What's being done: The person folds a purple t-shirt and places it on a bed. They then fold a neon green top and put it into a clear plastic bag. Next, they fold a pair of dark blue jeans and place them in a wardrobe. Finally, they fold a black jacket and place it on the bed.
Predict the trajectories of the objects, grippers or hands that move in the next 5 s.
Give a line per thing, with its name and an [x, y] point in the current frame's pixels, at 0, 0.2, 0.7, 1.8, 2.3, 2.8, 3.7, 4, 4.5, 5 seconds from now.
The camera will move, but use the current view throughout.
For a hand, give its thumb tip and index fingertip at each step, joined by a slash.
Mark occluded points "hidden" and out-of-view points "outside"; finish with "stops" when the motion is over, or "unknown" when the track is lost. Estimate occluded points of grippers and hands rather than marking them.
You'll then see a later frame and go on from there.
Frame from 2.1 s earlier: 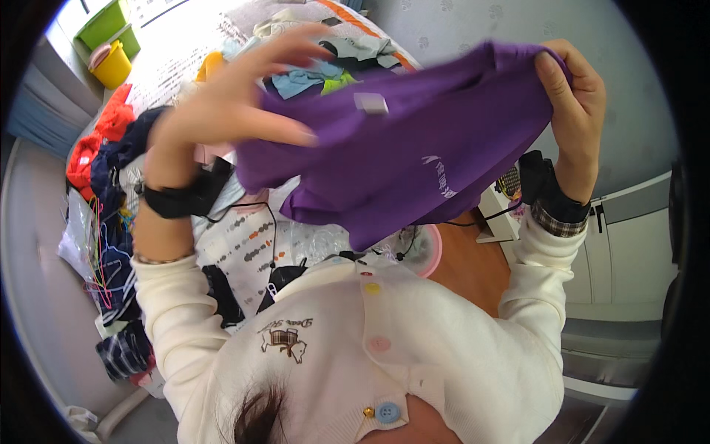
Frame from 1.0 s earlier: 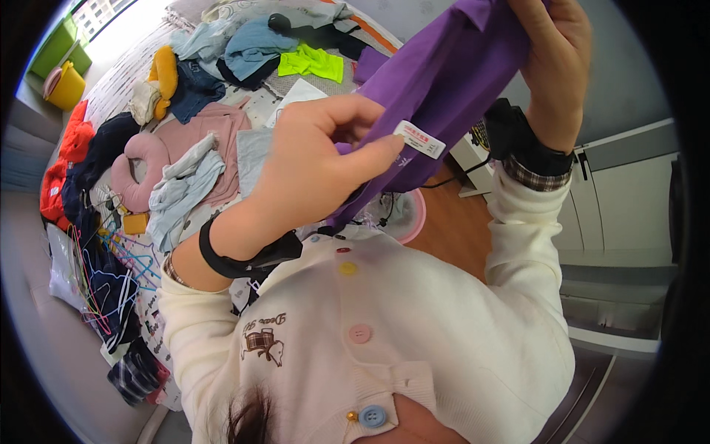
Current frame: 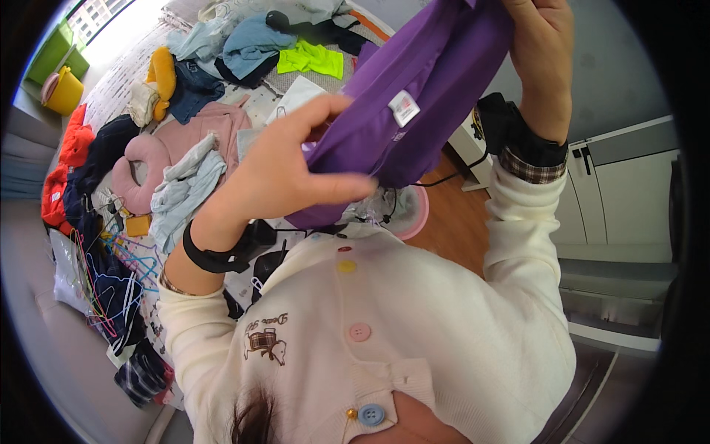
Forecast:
purple t-shirt with white print: [410, 111] [409, 112] [284, 49] [307, 80] [333, 164] [338, 161] [318, 156] [315, 132] [330, 50] [358, 32]
left hand: [353, 185]/[349, 125] [299, 158]/[303, 150] unknown
right hand: outside outside outside [347, 42]/[348, 49] [314, 137]/[316, 133] [319, 134]/[326, 135] [343, 81]/[351, 49] [354, 46]/[365, 40] outside outside

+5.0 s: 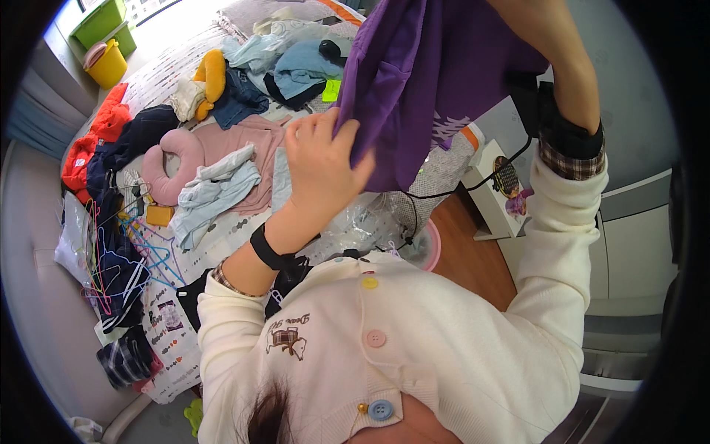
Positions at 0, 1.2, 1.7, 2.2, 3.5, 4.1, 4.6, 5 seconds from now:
purple t-shirt with white print: [427, 78] [457, 85] [465, 104] [521, 59] [395, 170] [409, 144] [405, 133] [405, 132]
left hand: [376, 154]/[351, 130] outside outside outside [351, 176]/[366, 165] [364, 168]/[373, 164] [378, 134]/[374, 133] [377, 130]/[374, 130]

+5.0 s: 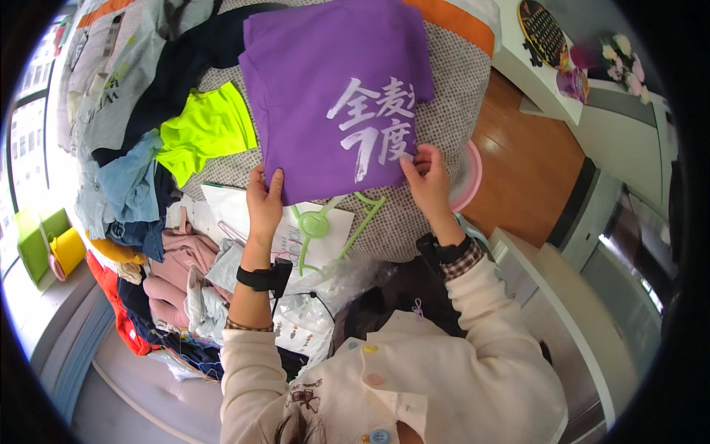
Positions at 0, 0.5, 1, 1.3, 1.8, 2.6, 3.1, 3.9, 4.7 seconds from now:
purple t-shirt with white print: [333, 102] [336, 111] [341, 114] [340, 110] [334, 68] [334, 72] [340, 58] stops
neon green top: [206, 131] [206, 131] [206, 131] [206, 131] [206, 131] [206, 131] [206, 131] [206, 131] [205, 326]
left hand: [278, 170]/[276, 164] [264, 169]/[262, 166] [253, 172]/[248, 164] [276, 164]/[292, 146] [259, 102]/[267, 101] [262, 103]/[259, 110] [263, 85]/[255, 66] [357, 57]/[336, 28] [165, 311]/[154, 287]
right hand: [402, 159]/[412, 152] [411, 174]/[414, 174] [432, 177]/[434, 161] [403, 151]/[381, 146] [414, 87]/[411, 89] [421, 102]/[424, 104] [428, 74]/[440, 60] [371, 54]/[374, 25] [383, 175]/[380, 152]

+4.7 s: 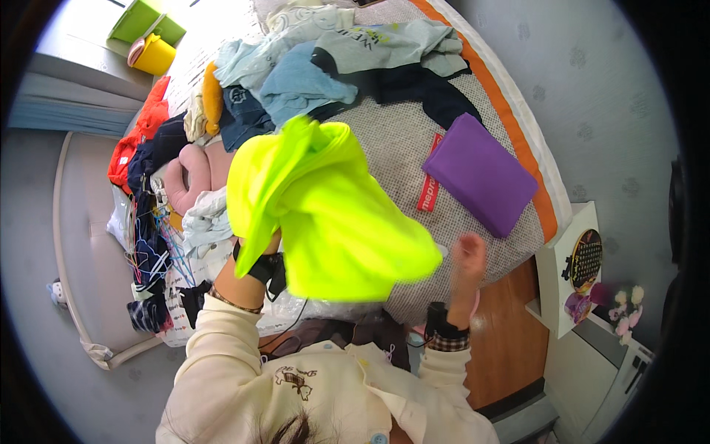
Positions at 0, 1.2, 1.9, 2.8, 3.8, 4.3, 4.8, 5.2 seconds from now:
neon green top: [322, 211] [279, 359] [266, 286] [287, 315] [288, 340] [289, 324] [177, 323] [256, 348]
clear plastic bag: [322, 309] [322, 309] [333, 283] [303, 283] [295, 301] [311, 304] [287, 317] [280, 276]
left hand: [288, 173]/[307, 153] [261, 367]/[271, 353] [266, 288]/[268, 274] [274, 330]/[268, 316] [283, 352]/[283, 352] [275, 322]/[276, 307] [208, 338]/[221, 322] [260, 319]/[275, 317]
right hand: [457, 246]/[463, 235] [268, 377]/[267, 368] [369, 276]/[374, 276] [336, 304]/[348, 298] [306, 329]/[307, 327] [328, 334]/[329, 338] [287, 319]/[295, 311] [246, 336]/[245, 324]

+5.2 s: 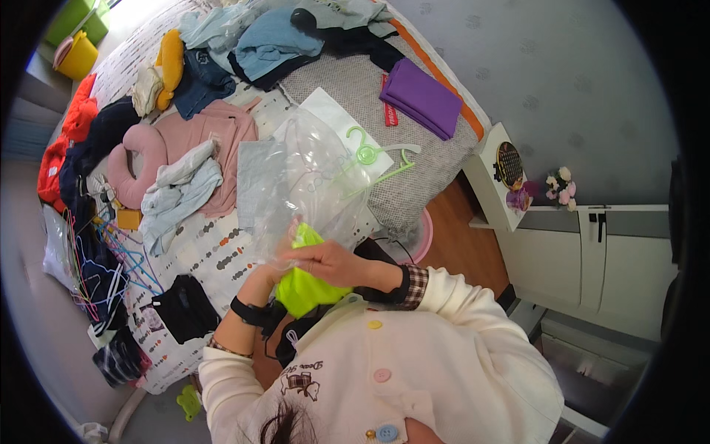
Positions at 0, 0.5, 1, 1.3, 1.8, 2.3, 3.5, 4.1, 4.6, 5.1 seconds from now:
neon green top: [307, 277] [284, 192] [346, 168] [395, 94] [398, 91] [403, 97] hidden hidden [253, 281] [275, 330]
clear plastic bag: [311, 183] [278, 205] [375, 161] [407, 102] [421, 98] [405, 101] [330, 98] [235, 213] [248, 272] [282, 318]
grey and navy sweatshirt: [349, 28] [349, 28] [349, 28] [349, 28] [354, 30] [355, 24] [366, 179] [285, 255] [249, 277] [276, 324]
left hand: [302, 239]/[317, 229] [297, 216]/[283, 192] [302, 148]/[301, 121] [317, 50]/[286, 23] [331, 36]/[316, 17] [364, 16]/outside [313, 171]/[315, 157] [253, 235]/[247, 218] [287, 320]/[258, 311] [310, 293]/[301, 284]
right hand: [301, 255]/[289, 248] [297, 244]/[289, 238] [429, 136]/[410, 137] [437, 102]/[422, 102] [446, 106]/[434, 105] [423, 99]/[411, 91] [364, 123]/[343, 119] [238, 251]/[230, 250] [264, 323]/[240, 315] [303, 378]/[286, 376]

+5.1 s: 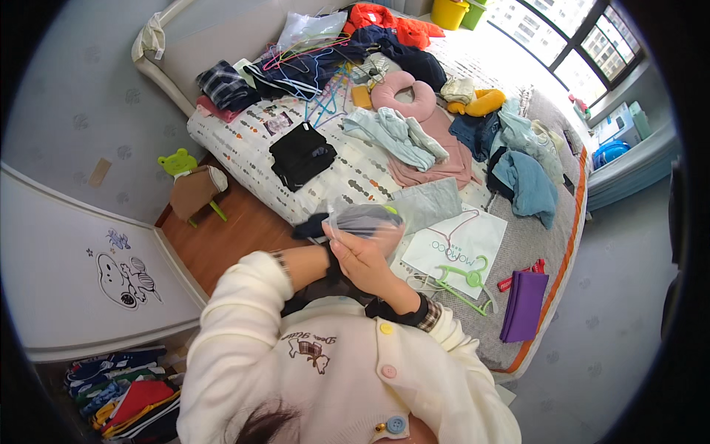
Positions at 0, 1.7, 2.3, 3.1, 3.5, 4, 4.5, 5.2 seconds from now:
neon green top: [390, 211] [255, 136] [206, 163] [185, 177] [185, 172] [181, 161] hidden hidden
clear plastic bag: [366, 228] [288, 99] [183, 139] [166, 182] [165, 180] [162, 166] stops
grey and navy sweatshirt: [355, 224] [281, 99] [183, 134] [164, 183] [167, 179] [164, 167] stops
left hand: [387, 249]/[391, 241] [246, 117]/[247, 114] [176, 146]/[175, 145] [178, 181]/[172, 182] [171, 182]/[164, 181] [170, 158]/[163, 153] [220, 103]/[219, 97] [275, 105]/[275, 97]
right hand: [339, 244]/[330, 230] [350, 94]/[348, 88] [197, 124]/[199, 120] [229, 158]/[233, 155] [224, 163]/[228, 161] [234, 151]/[239, 149] [289, 158]/[295, 155] [378, 184]/[382, 183]

